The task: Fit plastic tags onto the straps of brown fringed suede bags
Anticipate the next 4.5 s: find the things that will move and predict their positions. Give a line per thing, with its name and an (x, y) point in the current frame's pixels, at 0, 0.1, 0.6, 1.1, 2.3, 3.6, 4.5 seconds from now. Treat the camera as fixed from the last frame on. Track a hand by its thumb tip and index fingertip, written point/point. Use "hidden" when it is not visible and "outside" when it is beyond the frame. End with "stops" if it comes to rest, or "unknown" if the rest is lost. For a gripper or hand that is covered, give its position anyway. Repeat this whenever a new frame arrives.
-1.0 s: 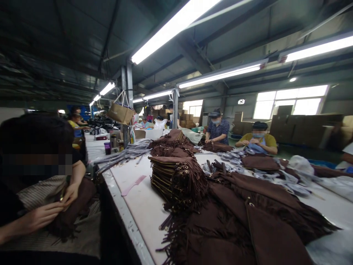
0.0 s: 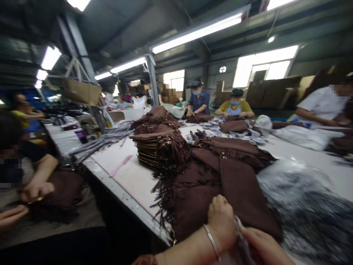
plastic-wrapped bag strap: (243, 243) (247, 256) (237, 243) (246, 244) (244, 249) (241, 257) (234, 258)
left hand: (234, 215)/(234, 213) (235, 219)/(237, 218) (247, 242)/(244, 253) (250, 259)/(251, 264) (245, 254)/(250, 264) (242, 251)/outside outside

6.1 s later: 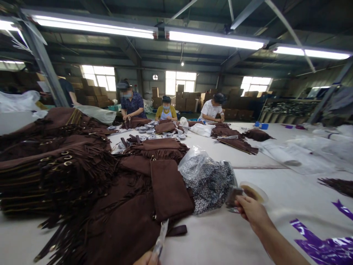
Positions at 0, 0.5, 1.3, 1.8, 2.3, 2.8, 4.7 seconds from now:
brown fringed suede bag: (170, 188) (170, 188) (170, 188) (170, 188) (170, 188) (170, 188) (128, 220)
plastic-wrapped bag strap: hidden (157, 251) (160, 247) (159, 254) (155, 261) (155, 257) hidden
right hand: (239, 195)/(242, 203) (179, 245)/(186, 259) (156, 252)/outside (163, 258)/(165, 260) (158, 255)/outside (156, 250)/(159, 259) (169, 201)/(158, 197)

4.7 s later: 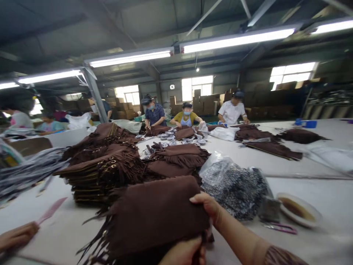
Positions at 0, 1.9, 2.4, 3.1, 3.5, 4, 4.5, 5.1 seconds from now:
plastic-wrapped bag strap: hidden (201, 215) (201, 259) (201, 259) (203, 260) (206, 260) (204, 259) (204, 262)
small translucent plastic sheet: hidden (216, 163) (206, 221) (208, 234) (206, 223) (220, 260) outside outside
left hand: (204, 233)/(207, 248) (199, 216)/(201, 224) (205, 221)/(204, 222) (214, 235)/(208, 224) (213, 240)/(206, 228) (207, 234)/(204, 238) (207, 223)/(203, 228) (206, 224)/(203, 230)
right hand: (192, 202)/(181, 197) (216, 161)/(218, 164) (212, 223)/(212, 232) (206, 220)/(205, 224) (208, 215)/(208, 218) (219, 244)/(230, 257) (217, 258)/outside (217, 257)/outside

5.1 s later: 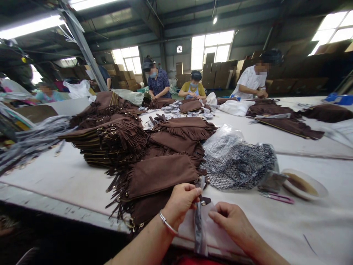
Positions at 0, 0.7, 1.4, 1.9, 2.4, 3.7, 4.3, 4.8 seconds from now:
plastic-wrapped bag strap: (198, 217) (198, 219) (198, 221) (199, 221) (202, 225) (204, 228) (202, 229) (199, 234)
small translucent plastic sheet: (214, 227) (213, 228) (214, 228) (208, 206) (207, 215) (199, 203) (196, 198) (191, 210)
left hand: (204, 189)/(200, 194) (205, 189)/(200, 193) (206, 192)/(200, 196) (201, 191)/(199, 196) (203, 199)/(200, 206) (197, 188)/(201, 197) (197, 196)/(199, 201) (187, 203)/(191, 215)
right hand: (211, 214)/(217, 222) (211, 212)/(216, 221) (209, 209)/(214, 219) (204, 191)/(205, 202) (202, 194)/(205, 206) (197, 189)/(200, 196) (202, 186)/(202, 192) (186, 189)/(196, 195)

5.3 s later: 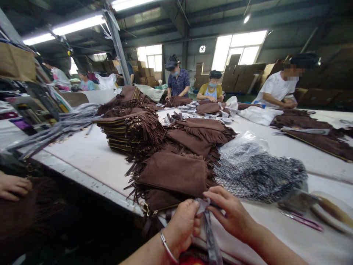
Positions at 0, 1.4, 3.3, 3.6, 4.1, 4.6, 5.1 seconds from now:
plastic-wrapped bag strap: (209, 232) (210, 240) (212, 223) (210, 232) (207, 240) (208, 240) (208, 245)
left hand: (203, 201)/(200, 207) (197, 206)/(195, 217) (198, 205)/(199, 216) (195, 209)/(198, 219) (192, 214)/(195, 215) (192, 214)/(195, 218) (195, 211)/(194, 217)
right hand: (212, 205)/(203, 195) (198, 208)/(201, 214) unknown

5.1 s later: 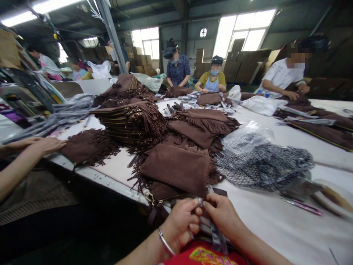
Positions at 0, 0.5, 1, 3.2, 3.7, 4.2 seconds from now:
plastic-wrapped bag strap: (215, 230) (213, 230) (204, 206) hidden hidden hidden
brown fringed suede bag: (206, 116) (206, 116) (206, 116) (213, 111) (208, 112) (213, 161)
left hand: (201, 199)/(200, 205) (204, 203)/(203, 214) (205, 204)/(205, 211) (204, 107)/(201, 107) (203, 110)/(202, 114) (206, 176)/(209, 173)
right hand: (204, 203)/(204, 209) (204, 205)/(203, 208) (204, 198)/(199, 195) unknown

